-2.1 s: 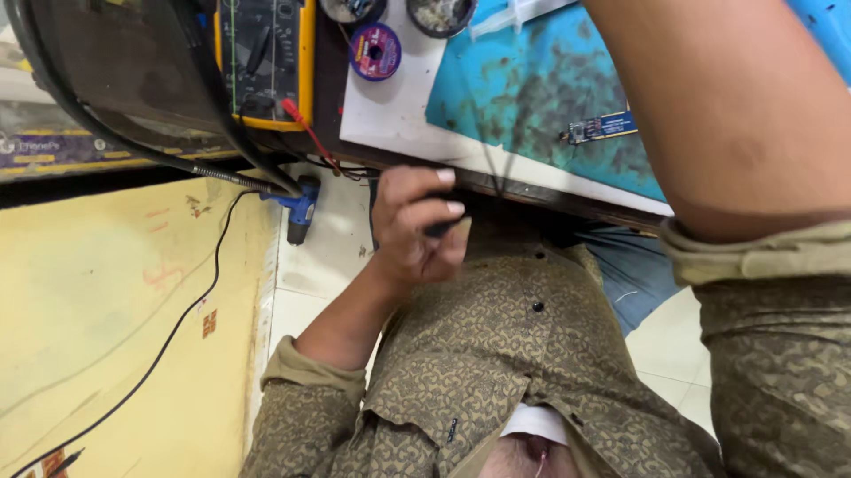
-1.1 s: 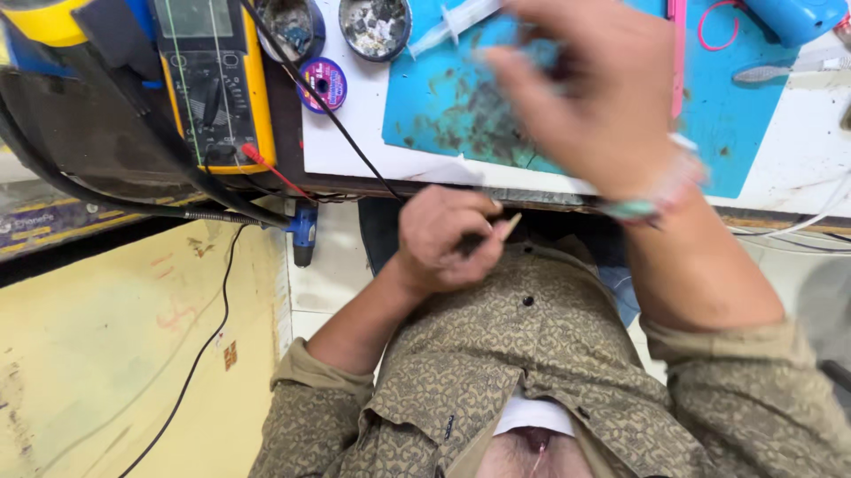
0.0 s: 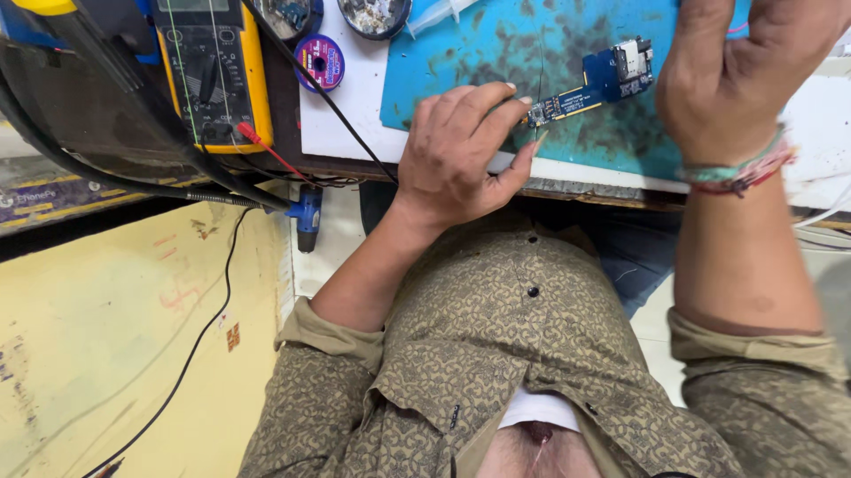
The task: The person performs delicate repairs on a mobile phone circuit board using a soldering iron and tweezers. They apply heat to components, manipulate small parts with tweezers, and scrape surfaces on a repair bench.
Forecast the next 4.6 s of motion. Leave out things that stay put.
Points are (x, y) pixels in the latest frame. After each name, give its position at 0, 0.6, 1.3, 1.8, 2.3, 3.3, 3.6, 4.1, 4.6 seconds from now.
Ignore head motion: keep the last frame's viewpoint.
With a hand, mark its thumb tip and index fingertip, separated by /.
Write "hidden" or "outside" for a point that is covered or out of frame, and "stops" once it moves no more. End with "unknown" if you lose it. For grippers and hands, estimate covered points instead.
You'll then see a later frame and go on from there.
metal tweezers: (640, 68) (694, 136) (636, 168) (676, 169) (660, 176) (593, 136) (560, 117) (547, 114) (619, 125)
round tin of small silvery parts: (374, 11) (374, 11) (374, 11) outside (421, 11) (510, 65) (504, 69) (501, 73) (485, 25)
left hand: (528, 145)/(521, 101) (456, 113)/(435, 66) unknown

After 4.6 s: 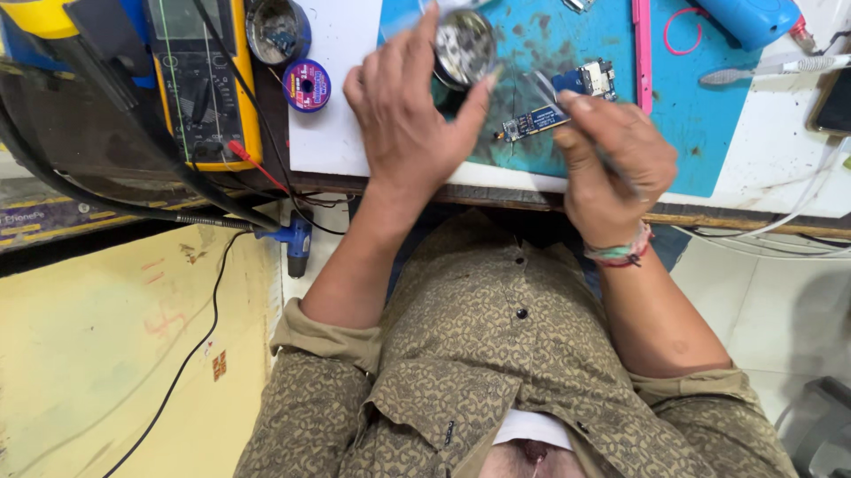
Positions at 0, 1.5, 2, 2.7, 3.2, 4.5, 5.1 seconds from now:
metal tweezers: (586, 134) (571, 185) (575, 192) (566, 192) (560, 197) hidden hidden
round tin of small silvery parts: (461, 48) (441, 32) stops
left hand: (488, 76)/(426, 2) (510, 162)/(510, 137) (513, 158)/(509, 134) (508, 160)/(509, 132) (508, 160)/(511, 133) (507, 159)/(505, 131) (511, 151)/(505, 130)
right hand: (553, 127)/(571, 103) (555, 171)/(559, 161) (560, 180)/(563, 167) (556, 187)/(558, 174) (550, 201)/(544, 188) unknown

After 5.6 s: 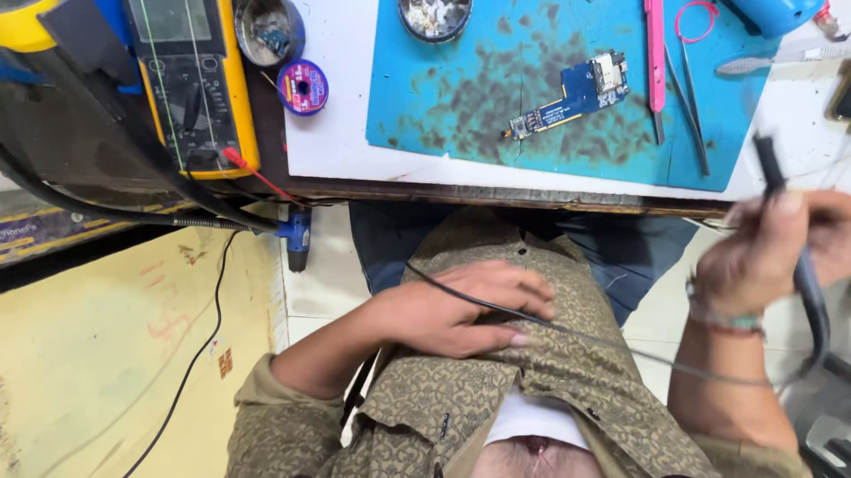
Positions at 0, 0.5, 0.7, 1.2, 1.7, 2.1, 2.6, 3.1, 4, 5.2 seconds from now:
soldering iron with dark handle: (785, 210) (728, 249) (748, 277) (610, 206) (601, 204) stops
left hand: (527, 341)/(553, 309) (512, 172)/(507, 160) (500, 150)/(498, 127) (508, 151)/(508, 127) (506, 152)/(510, 124) (507, 151)/(509, 125) (509, 153)/(510, 124) (501, 157)/(511, 125) stops
right hand: (798, 198)/(792, 202) (714, 237)/(719, 237) (730, 259)/(745, 256) (580, 178)/(599, 173) (565, 175)/(584, 177) stops

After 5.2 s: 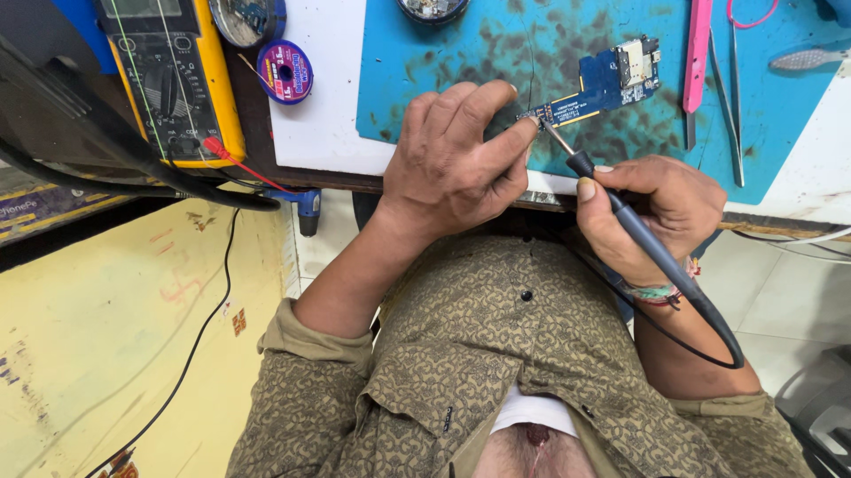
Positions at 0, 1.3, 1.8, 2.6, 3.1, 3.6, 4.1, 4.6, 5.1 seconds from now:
blue phone circuit board: (596, 86) (596, 86) (596, 86) (596, 86) (596, 86) (596, 86) (586, 95) (556, 76) (556, 76)
soldering iron with dark handle: (624, 212) (620, 216) (620, 217) (620, 221) (618, 221) (630, 224) (588, 177) (641, 223) (639, 233)
left hand: (513, 154)/(528, 119) (513, 153)/(527, 119) (514, 153)/(527, 120) (513, 156)/(530, 126) (514, 153)/(528, 126) (516, 151)/(533, 109) (524, 168)/(522, 122) (534, 181)/(542, 149) (536, 179)/(547, 146)
right hand: (583, 177)/(606, 179) (584, 181)/(605, 180) (586, 180)/(604, 181) (586, 183)/(607, 184) (585, 184)/(606, 185) (599, 184)/(619, 178) (547, 164)/(581, 120) (617, 191)/(631, 176) (603, 197)/(619, 199)

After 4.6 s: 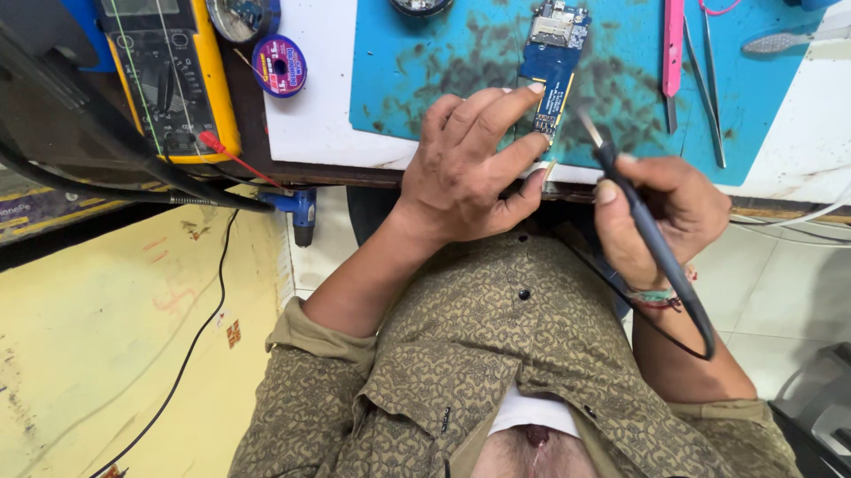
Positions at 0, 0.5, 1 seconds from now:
right hand: (612, 180)/(626, 165) (599, 187)/(614, 189) (597, 184)/(612, 184)

